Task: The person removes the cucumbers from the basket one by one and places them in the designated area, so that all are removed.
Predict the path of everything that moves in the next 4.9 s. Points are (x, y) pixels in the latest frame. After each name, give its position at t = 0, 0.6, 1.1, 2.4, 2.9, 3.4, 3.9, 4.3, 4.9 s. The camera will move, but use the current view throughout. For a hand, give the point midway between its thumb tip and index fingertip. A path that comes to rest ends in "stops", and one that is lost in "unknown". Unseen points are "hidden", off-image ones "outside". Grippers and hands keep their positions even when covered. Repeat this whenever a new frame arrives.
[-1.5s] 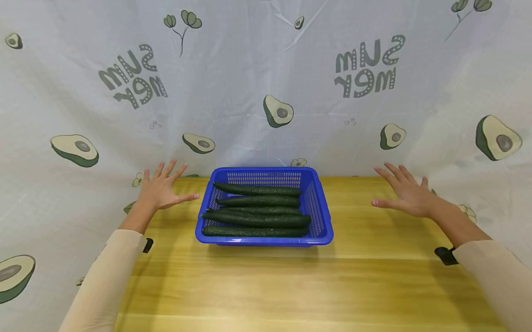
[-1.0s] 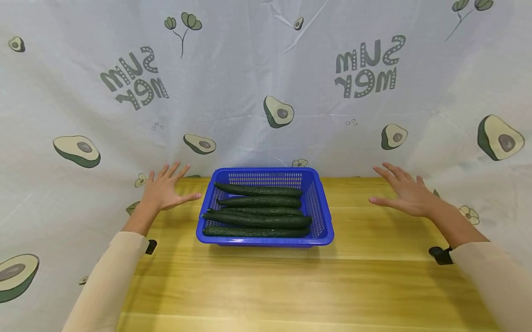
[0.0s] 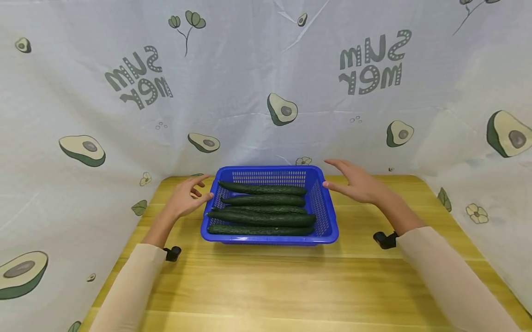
right hand: (336, 173) (302, 168) (280, 170) (271, 190) (270, 191) (270, 190) stops

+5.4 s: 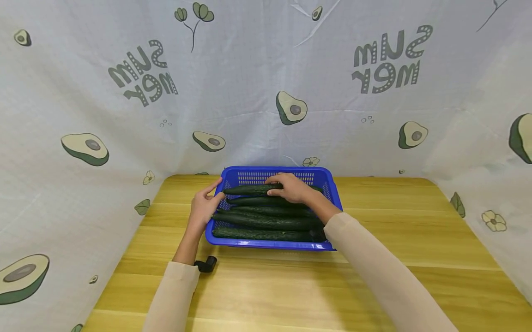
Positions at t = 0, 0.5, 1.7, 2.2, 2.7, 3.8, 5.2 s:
dark green cucumber: (272, 189) (277, 178) (341, 176) (367, 184) (390, 191) (389, 201) (392, 206)
right hand: (275, 188) (279, 179) (343, 177) (368, 183) (390, 190) (389, 202) (348, 185)

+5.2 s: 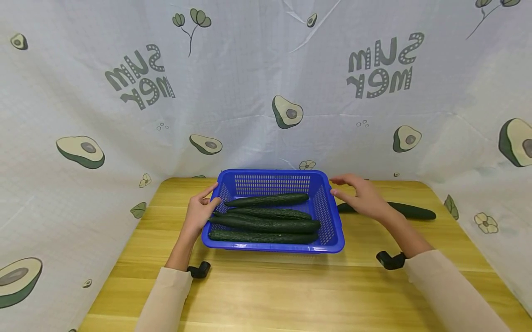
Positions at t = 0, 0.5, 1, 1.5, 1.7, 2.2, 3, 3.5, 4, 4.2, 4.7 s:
dark green cucumber: (264, 225) (264, 225) (264, 225) (264, 225) (264, 224) (265, 224) (271, 202) (300, 198) (336, 201) (351, 202) (384, 207)
right hand: (343, 187) (311, 199) (283, 213) (276, 224) (276, 228) (275, 226) (288, 203) (318, 199) (351, 202) (366, 203) (397, 207)

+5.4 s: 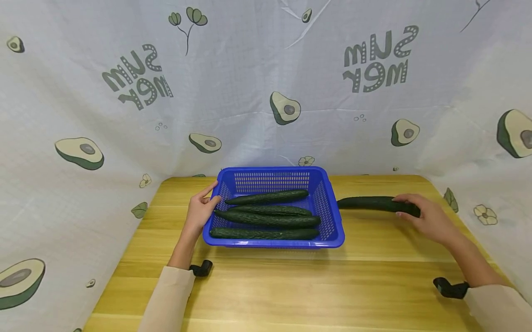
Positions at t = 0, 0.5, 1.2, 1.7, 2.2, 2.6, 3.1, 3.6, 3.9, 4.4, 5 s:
dark green cucumber: (392, 205) (387, 209) (386, 213) (386, 217) stops
right hand: (406, 208) (396, 212) (394, 214) (388, 204) (346, 189) (308, 200) (282, 221) (277, 232) (279, 236) stops

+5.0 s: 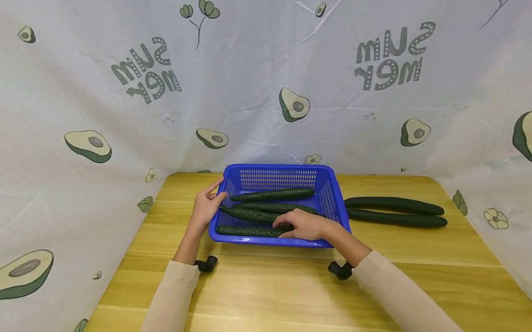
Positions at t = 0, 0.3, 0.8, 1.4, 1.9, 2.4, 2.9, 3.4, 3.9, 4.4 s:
dark green cucumber: (272, 231) (274, 226) (280, 215) (307, 205) (341, 204) (375, 205) (404, 212) (407, 217) (406, 225) (403, 227)
right hand: (285, 235) (284, 228) (289, 216) (318, 207) (349, 206) (383, 206) (414, 213) (419, 220) (412, 229) (410, 231)

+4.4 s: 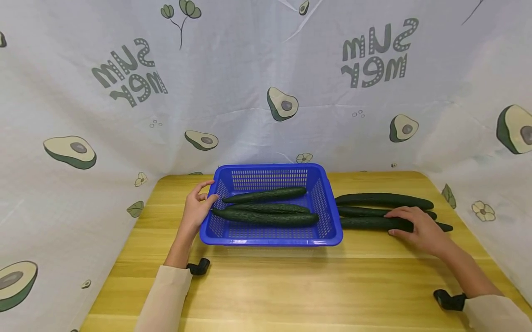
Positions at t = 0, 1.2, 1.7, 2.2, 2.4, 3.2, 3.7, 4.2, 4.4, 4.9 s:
dark green cucumber: (393, 223) (395, 234) stops
dark green cucumber: (265, 218) (265, 218) (265, 218) (265, 218) (265, 218) (265, 218) (264, 219) (265, 221) (265, 229) (265, 224)
right hand: (400, 227) (377, 205) (347, 194) (310, 203) (300, 207) (286, 219) (288, 225) stops

